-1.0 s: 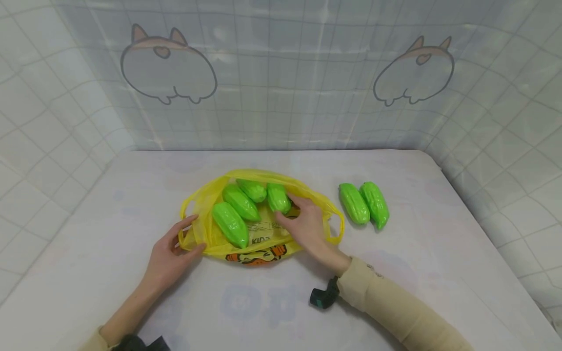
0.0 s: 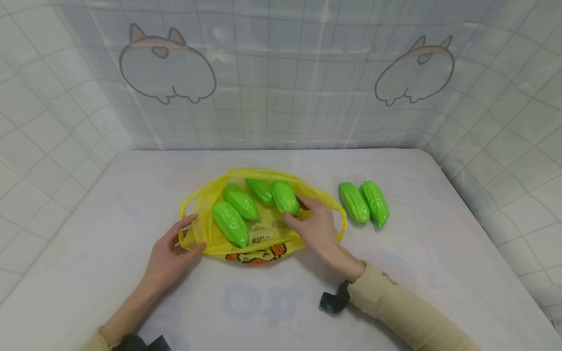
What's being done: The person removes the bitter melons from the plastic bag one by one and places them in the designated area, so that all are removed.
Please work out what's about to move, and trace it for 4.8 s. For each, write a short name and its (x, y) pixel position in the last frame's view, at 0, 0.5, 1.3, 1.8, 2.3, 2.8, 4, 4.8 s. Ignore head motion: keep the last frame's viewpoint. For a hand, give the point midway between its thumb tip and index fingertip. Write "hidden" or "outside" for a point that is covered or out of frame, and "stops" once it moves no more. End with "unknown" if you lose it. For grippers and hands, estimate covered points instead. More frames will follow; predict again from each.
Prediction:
green bitter melon: (284, 197) (290, 198) (303, 200) (314, 197) (328, 194) (343, 194) (392, 195) (400, 199)
right hand: (282, 205) (287, 208) (302, 212) (314, 209) (330, 206) (345, 205) (392, 205) (402, 207)

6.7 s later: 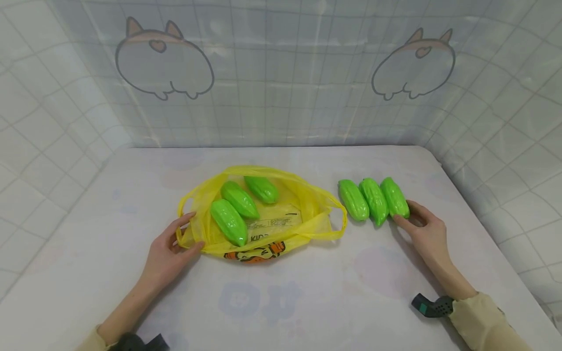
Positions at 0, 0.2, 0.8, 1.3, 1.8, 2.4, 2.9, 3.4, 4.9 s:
right hand: (397, 208) (397, 208) (406, 204) (397, 204) (369, 203) (332, 200) (303, 202) (278, 202) (263, 198)

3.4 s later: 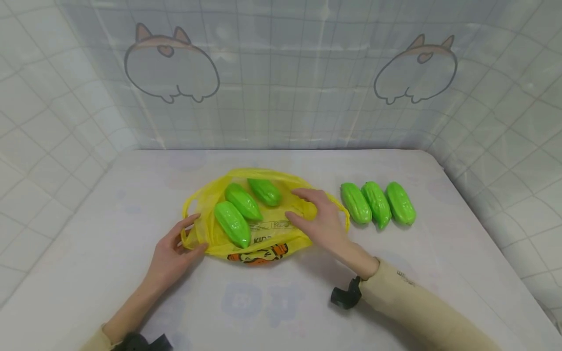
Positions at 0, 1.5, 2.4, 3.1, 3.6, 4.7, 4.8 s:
right hand: (282, 204) (266, 200) (264, 198) (263, 198) (264, 199) (267, 202) (267, 203)

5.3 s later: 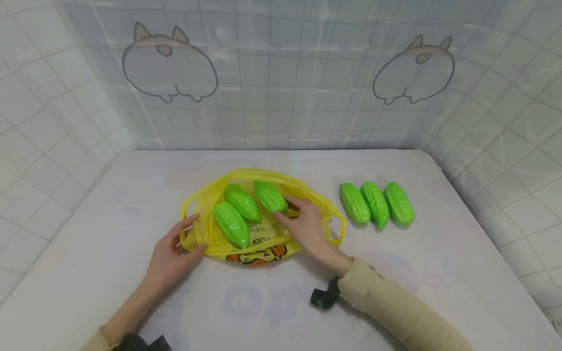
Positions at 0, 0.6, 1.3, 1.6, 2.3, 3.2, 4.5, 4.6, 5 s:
green bitter melon: (270, 197) (276, 202) (286, 204) (293, 203) (315, 199) (337, 193) (389, 193) (393, 192) (404, 191)
right hand: (270, 205) (276, 214) (288, 219) (297, 220) (319, 217) (343, 213) (393, 209) (397, 209) (408, 208)

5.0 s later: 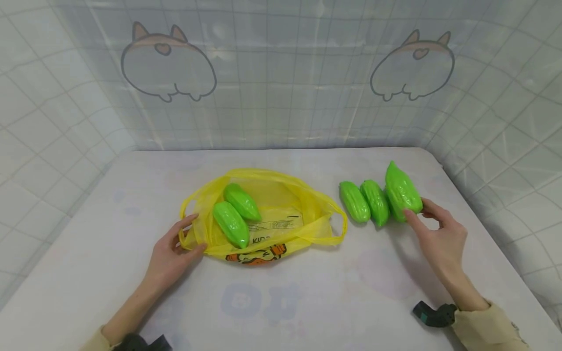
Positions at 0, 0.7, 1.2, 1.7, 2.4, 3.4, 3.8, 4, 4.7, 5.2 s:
green bitter melon: (404, 189) (423, 189) (423, 193) (420, 197) (416, 196) stops
right hand: (408, 206) (428, 204) (429, 207) (425, 211) (421, 212) (420, 211) (426, 207) (427, 204) (396, 207) (376, 204)

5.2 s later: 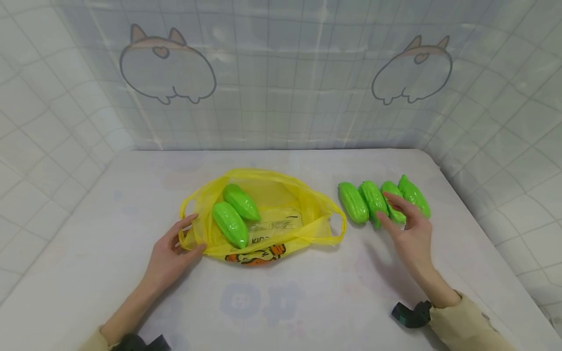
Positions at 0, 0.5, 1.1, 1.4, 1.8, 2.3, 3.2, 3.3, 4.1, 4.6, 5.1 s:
right hand: (375, 205) (347, 201) (313, 206) (293, 210) (273, 213) (254, 213) (242, 211) stops

